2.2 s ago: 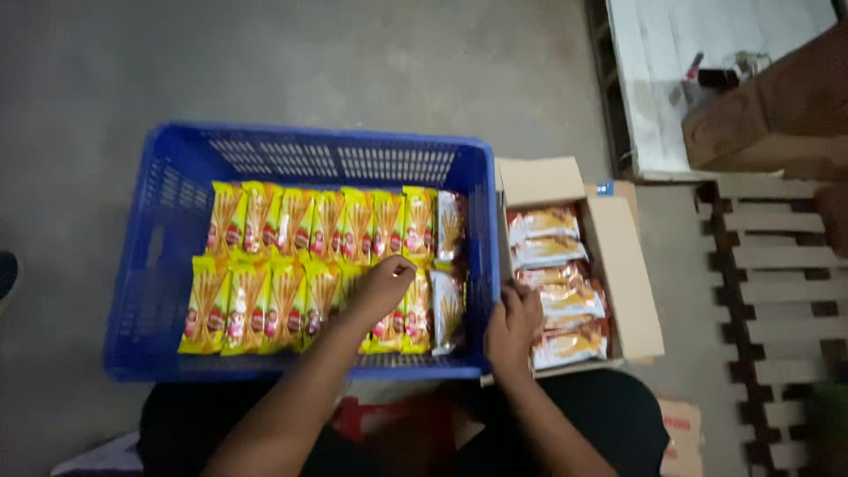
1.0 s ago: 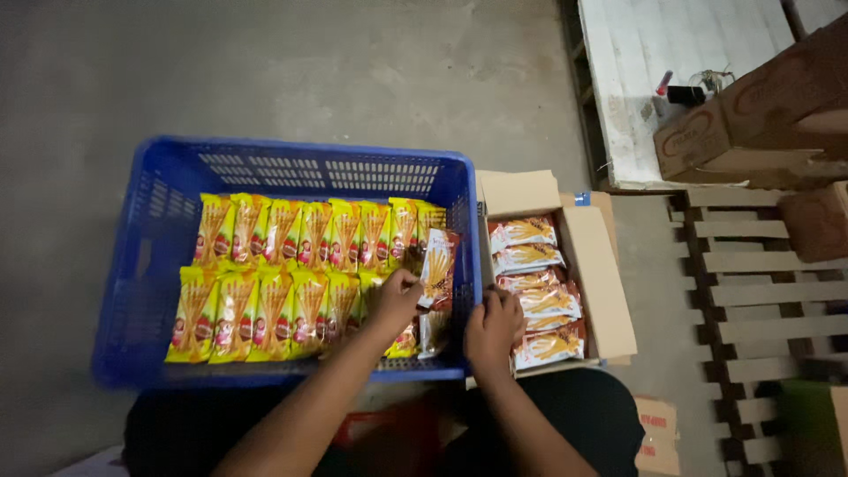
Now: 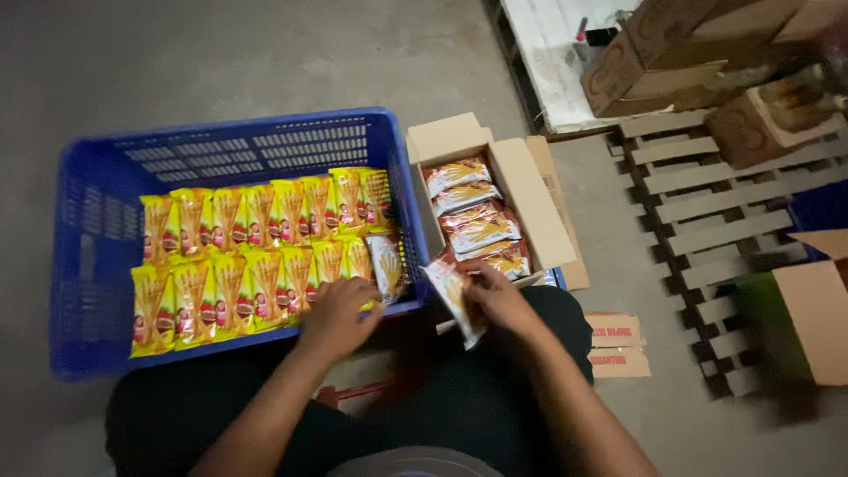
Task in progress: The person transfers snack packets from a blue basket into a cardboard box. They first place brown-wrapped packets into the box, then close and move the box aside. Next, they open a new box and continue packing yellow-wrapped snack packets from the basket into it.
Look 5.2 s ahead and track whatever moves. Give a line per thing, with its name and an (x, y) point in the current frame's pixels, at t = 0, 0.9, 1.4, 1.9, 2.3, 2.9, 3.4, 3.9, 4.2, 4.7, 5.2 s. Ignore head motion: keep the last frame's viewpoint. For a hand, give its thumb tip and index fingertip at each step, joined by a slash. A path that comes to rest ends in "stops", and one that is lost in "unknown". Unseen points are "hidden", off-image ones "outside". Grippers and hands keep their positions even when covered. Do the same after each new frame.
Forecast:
brown and white snack packet: (453, 297) (458, 196) (461, 194) (479, 208) stops
brown and white snack packet: (386, 268) (386, 268) (386, 268) (386, 268) (386, 268) (386, 268) (384, 262) (325, 268) (336, 274) (434, 264) (459, 168)
left hand: (381, 305)/(381, 300) (367, 298)/(363, 298) (370, 298)/(364, 299) (367, 297)/(364, 297) (367, 297)/(365, 295) (369, 239)/(367, 240) (377, 244)/(372, 245) (312, 258)/(305, 256) (316, 276)/(309, 270) (375, 290)/(374, 281) (378, 306)/(368, 296)
right hand: (464, 295)/(456, 273) (471, 207)/(457, 202) (442, 217)/(442, 199) (445, 219)/(448, 198) (425, 244)/(427, 234) (426, 245)/(430, 237) (427, 244)/(430, 235) (425, 243)/(430, 236) (398, 269)/(403, 236) (468, 268)/(456, 248) (498, 169)/(474, 155)

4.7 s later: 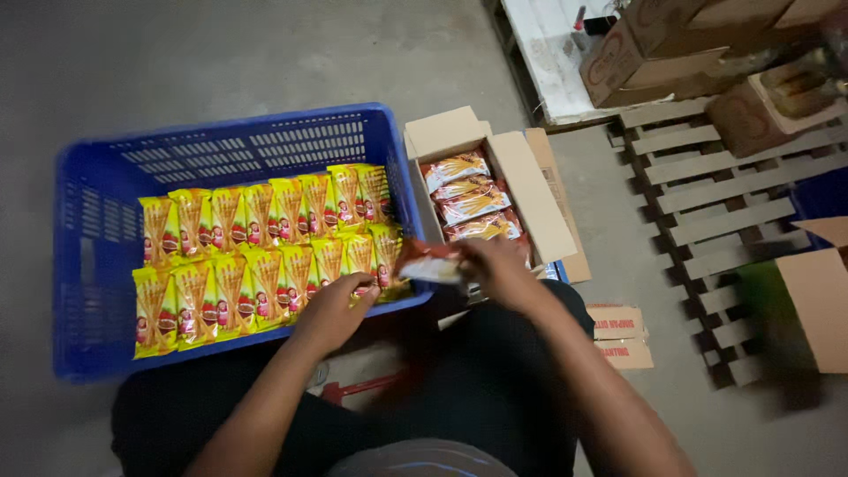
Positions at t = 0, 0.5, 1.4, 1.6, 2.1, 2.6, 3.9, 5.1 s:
brown and white snack packet: (432, 262) (455, 164) (442, 175) (441, 178) (474, 181) stops
left hand: (374, 290)/(373, 280) (377, 305)/(368, 295) (381, 304)/(366, 303) (381, 304)/(365, 306) (378, 301)/(369, 297) (375, 305)/(364, 301) (453, 157)/(446, 134) (474, 214)/(451, 174)
right hand: (466, 266)/(453, 246) (495, 165)/(470, 150) (428, 189)/(444, 155) (432, 189)/(450, 159) (508, 215)/(516, 192) (534, 281)/(547, 269) (475, 258)/(477, 222) (550, 242)/(578, 224)

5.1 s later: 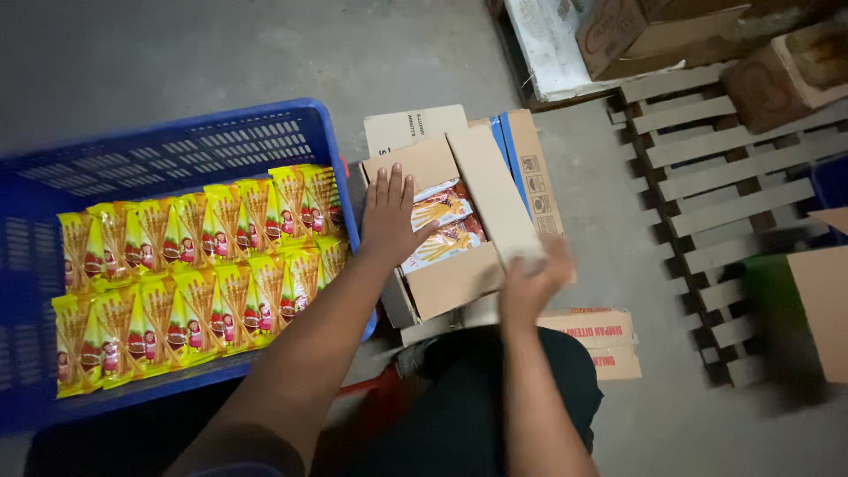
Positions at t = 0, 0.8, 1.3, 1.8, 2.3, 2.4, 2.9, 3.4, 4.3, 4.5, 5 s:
cardboard box with red lettering: (444, 225) (435, 231) (455, 218) (448, 218) (439, 219) (433, 221) (443, 223) (441, 217) (445, 221) (449, 220) (523, 179)
left hand: (437, 224)/(409, 178) (423, 217)/(412, 178) (422, 209)/(388, 175) (434, 218)/(431, 181) (437, 254)/(436, 216) (431, 254)/(427, 216) (441, 200)/(423, 150) (440, 195)/(408, 147) (435, 193)/(406, 142) (438, 188)/(405, 141) (495, 144)/(468, 93)
right hand: (521, 259)/(554, 238) (444, 263)/(456, 228) (493, 241)/(497, 208) (496, 237)/(485, 208) (442, 265)/(468, 218) (431, 268)/(456, 224) (428, 270)/(449, 228) (442, 253)/(465, 212) (476, 254)/(511, 264) (483, 252)/(512, 260) (569, 210)/(596, 227)

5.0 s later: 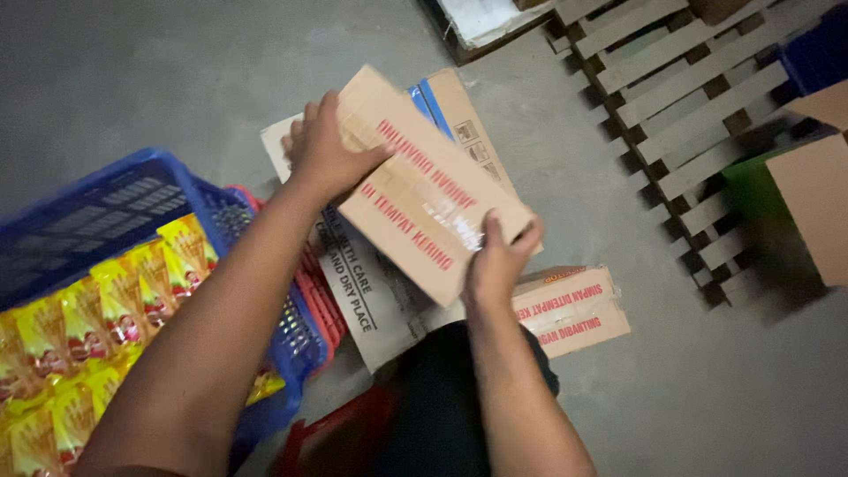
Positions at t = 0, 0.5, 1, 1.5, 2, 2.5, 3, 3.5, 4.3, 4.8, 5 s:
cardboard box with red lettering: (427, 186) (499, 154) (498, 159) (498, 158) (499, 159) (502, 160) (513, 167) (473, 208) stops
worn cardboard box with red lettering: (570, 311) (570, 311) (570, 311) (570, 311) (570, 311) (570, 311) (570, 311) (563, 307) (599, 332) (785, 335) (612, 283)
left hand: (387, 148)/(337, 93) (473, 149)/(453, 74) (475, 152)/(424, 115) (469, 167)/(452, 132) (461, 177)/(448, 143) (470, 186)/(471, 154) (493, 269)/(494, 233) (591, 401)/(603, 394) (575, 383)/(580, 382) outside/(605, 404) outside/(431, 366)
right hand: (494, 204)/(534, 210) (548, 208)/(561, 214) (545, 212)/(563, 223) (550, 212)/(574, 218) (551, 206)/(568, 208) (544, 212)/(575, 195) (520, 205)/(538, 176) (529, 343)/(528, 335) (603, 350)/(607, 350) outside outside

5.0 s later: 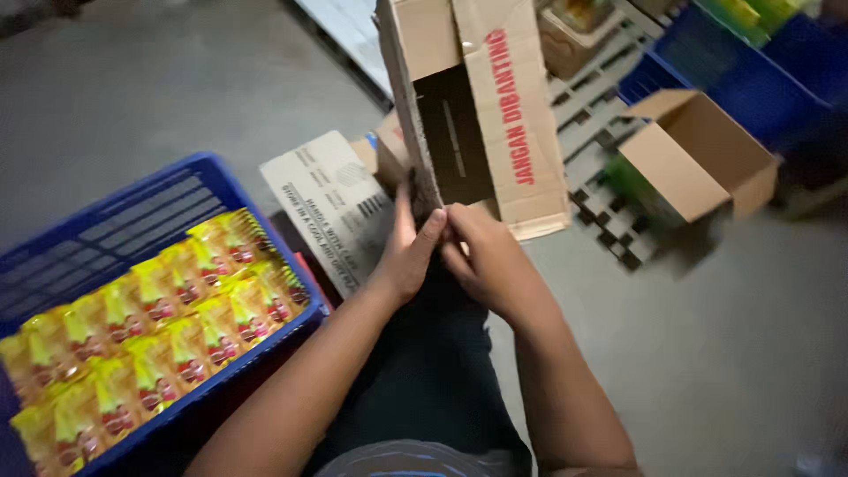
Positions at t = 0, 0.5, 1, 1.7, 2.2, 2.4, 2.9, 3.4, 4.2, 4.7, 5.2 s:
worn cardboard box with red lettering: (474, 119) (342, 182) (338, 196) (331, 208) (330, 206) (326, 205) (327, 213) (322, 214) (334, 207) (333, 211) (338, 216)
left hand: (444, 192)/(401, 164) (343, 201)/(320, 221) (329, 226)/(297, 219) (319, 263)/(322, 256) (325, 256)/(321, 262) (325, 256)/(319, 265) (322, 258)/(319, 264) (346, 230)/(331, 243) (349, 281)/(342, 268) (339, 281)/(333, 285) (328, 277)/(323, 269)
right hand: (446, 244)/(448, 242) (343, 271)/(338, 258) (347, 248)/(343, 238) (326, 287)/(319, 263) (332, 262)/(334, 255) (335, 269)/(328, 235) (382, 220)/(380, 211) (399, 207)/(382, 204) (386, 265)/(378, 269) (340, 259)/(338, 255) (317, 194)/(288, 175)

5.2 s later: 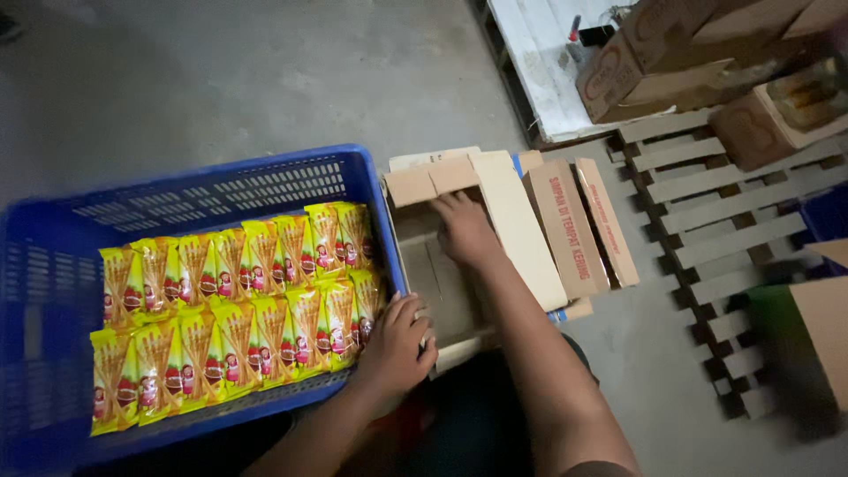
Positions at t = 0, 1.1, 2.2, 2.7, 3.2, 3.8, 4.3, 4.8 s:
worn cardboard box with red lettering: (457, 258) (456, 257) (444, 251) (445, 260) (454, 252) (454, 243) stops
left hand: (431, 339)/(429, 325) (428, 337)/(423, 327) (427, 340)/(421, 334) (412, 347)/(408, 343) (297, 389)/(294, 385) (292, 379)/(298, 381) (365, 317)/(354, 340) (345, 311)/(340, 322)
right hand: (447, 228)/(427, 198) (431, 182)/(421, 179) (494, 281)/(501, 260) (503, 284)/(504, 262) (424, 342)/(434, 325) (438, 311)/(451, 318) (464, 302)/(467, 315) (455, 298)/(453, 312)

